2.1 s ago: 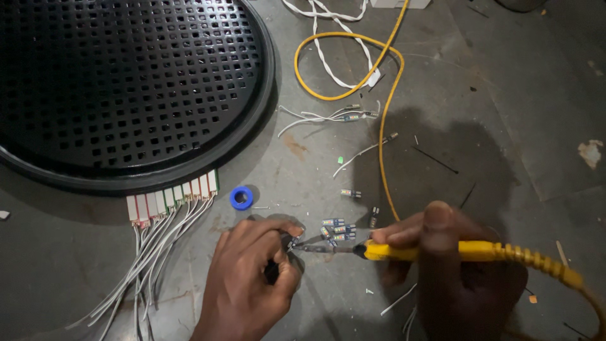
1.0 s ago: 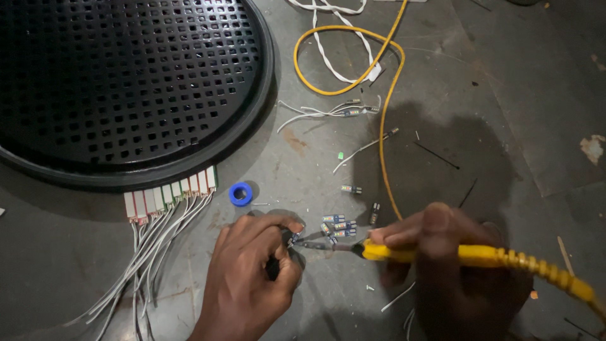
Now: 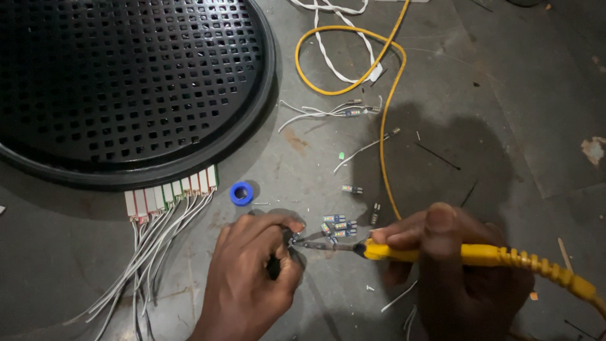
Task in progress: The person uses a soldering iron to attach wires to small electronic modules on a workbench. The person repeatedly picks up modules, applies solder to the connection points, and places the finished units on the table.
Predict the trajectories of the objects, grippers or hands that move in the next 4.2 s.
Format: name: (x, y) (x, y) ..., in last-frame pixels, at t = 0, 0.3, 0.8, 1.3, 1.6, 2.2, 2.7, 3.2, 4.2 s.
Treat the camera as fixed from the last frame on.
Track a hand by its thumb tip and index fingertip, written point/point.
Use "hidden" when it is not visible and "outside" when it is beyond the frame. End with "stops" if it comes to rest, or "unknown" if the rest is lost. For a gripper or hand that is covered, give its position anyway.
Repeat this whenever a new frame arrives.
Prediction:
yellow soldering iron: (402, 252) (408, 251) (446, 221) (398, 185) (388, 185) (386, 182) (382, 183) (408, 179) (403, 234)
right hand: (436, 212)/(401, 241) (451, 209)/(414, 239) (508, 177)/(458, 203) (440, 147)/(402, 175) (427, 142)/(387, 174) (422, 139)/(384, 171) (420, 139)/(382, 172) (459, 131)/(410, 165) (443, 185)/(403, 220)

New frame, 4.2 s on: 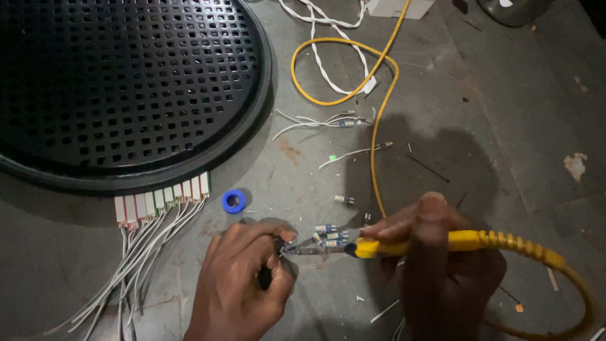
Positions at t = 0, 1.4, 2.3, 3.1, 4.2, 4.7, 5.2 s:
right hand: (433, 200)/(393, 233) (427, 206)/(391, 238) (425, 212)/(391, 245) (428, 211)/(391, 243) (428, 208)/(390, 241) (435, 208)/(397, 241) (446, 206)/(407, 237)

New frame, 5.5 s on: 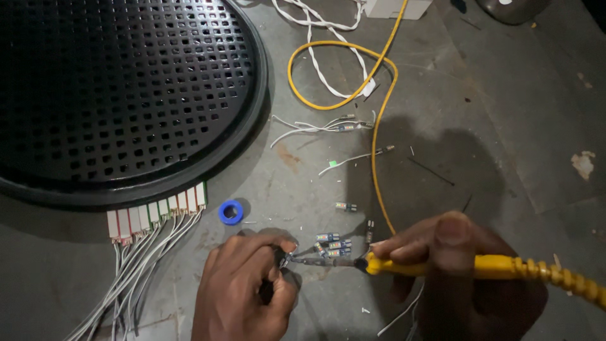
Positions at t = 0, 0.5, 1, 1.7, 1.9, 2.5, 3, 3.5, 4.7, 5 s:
yellow soldering iron: (405, 266) (407, 267) (418, 263) (410, 220) (423, 203) (420, 202) (413, 203) (402, 205) (358, 216) (356, 217)
small LED module with white wire leads: (286, 259) (286, 259) (287, 260) (330, 263) (338, 263) (334, 264) (328, 261) (323, 259) (297, 266) (286, 269)
left hand: (279, 281)/(269, 286) (279, 280)/(268, 284) (280, 282)/(269, 283) (301, 266)/(301, 261) (305, 273)/(295, 265) (305, 275)/(294, 267) (302, 272)/(297, 265) (299, 270)/(298, 268) (282, 272)/(278, 260) (269, 272)/(264, 262)
right hand: (454, 220)/(411, 254) (454, 222)/(412, 256) (476, 235)/(439, 249) (349, 288)/(349, 238) (342, 273)/(348, 241) (342, 278)/(351, 252) (336, 277)/(346, 249) (329, 278)/(337, 248) (310, 274)/(310, 259) (309, 282)/(311, 258)

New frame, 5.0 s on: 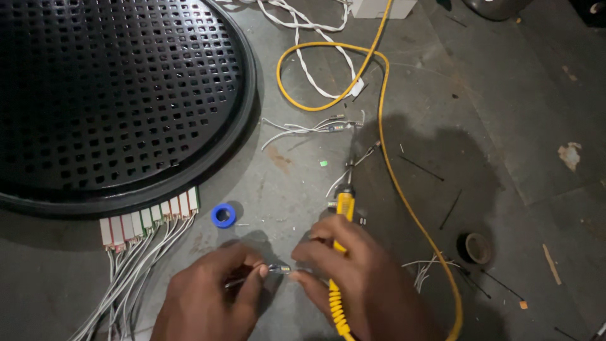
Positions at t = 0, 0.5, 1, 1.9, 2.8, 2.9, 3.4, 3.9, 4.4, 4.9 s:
yellow soldering iron: (344, 216) (320, 225) (319, 225) (319, 226) (319, 226) (318, 226) (346, 216) (422, 209) (399, 218) (389, 215)
left hand: (262, 272)/(257, 263) (257, 285)/(248, 278) (257, 279)/(250, 272) (259, 286)/(250, 281) (259, 284)/(248, 280) (260, 283)/(248, 280) (258, 283)/(248, 280) (258, 286)/(249, 283) (258, 287)/(250, 283) (258, 289)/(252, 290)
right hand: (300, 281)/(300, 257) (286, 287)/(288, 273) (287, 285)/(286, 269) (285, 286)/(283, 269) (290, 287)/(287, 270) (290, 284)/(288, 269) (301, 263)/(300, 233) (522, 185)/(471, 230) (476, 175)/(442, 220) (464, 175)/(437, 217)

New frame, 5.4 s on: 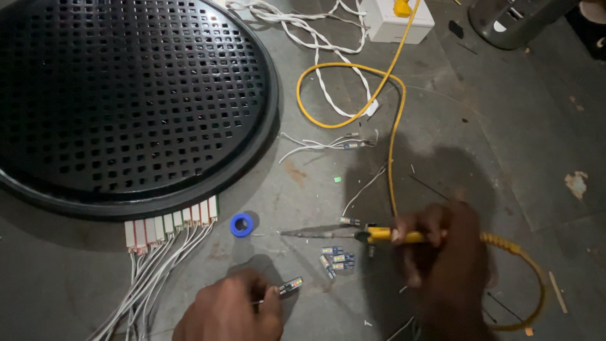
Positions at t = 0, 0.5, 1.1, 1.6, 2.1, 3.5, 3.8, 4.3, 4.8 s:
yellow soldering iron: (397, 235) (395, 230) (393, 229) (398, 227) (397, 227) (434, 228) (428, 235) (427, 216) (447, 233)
right hand: (466, 197)/(437, 237) (461, 190)/(436, 232) (461, 190)/(433, 230) (463, 188)/(438, 229) (461, 188)/(438, 227) (514, 189)/(483, 230) (512, 200)/(479, 242) (511, 194)/(461, 216) (531, 213)/(490, 214)

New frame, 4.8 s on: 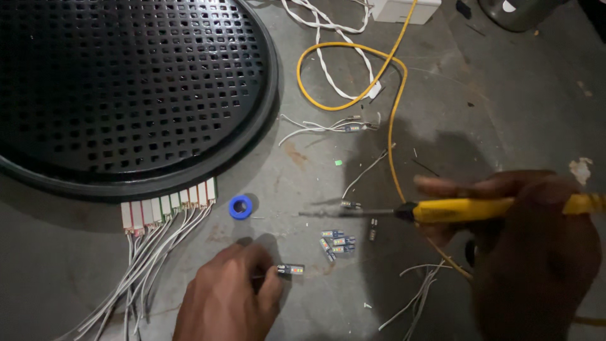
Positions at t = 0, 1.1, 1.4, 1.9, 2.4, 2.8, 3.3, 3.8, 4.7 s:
yellow soldering iron: (453, 210) (387, 254) (374, 256) (362, 265) (362, 268) (363, 263) (386, 204) (375, 199) (372, 245)
right hand: (544, 186)/(499, 190) (431, 215)/(405, 230) (412, 217)/(392, 233) (394, 230)/(383, 242) (373, 242)/(366, 245) (409, 232)/(376, 239) (438, 170)/(400, 189) (419, 165)/(386, 186) (408, 207)/(392, 225)

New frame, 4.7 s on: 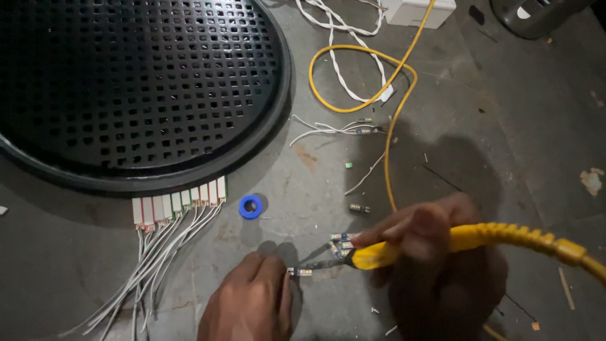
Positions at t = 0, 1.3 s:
yellow soldering iron: (390, 252) (372, 271)
right hand: (430, 216)/(410, 232) (378, 241)/(377, 247)

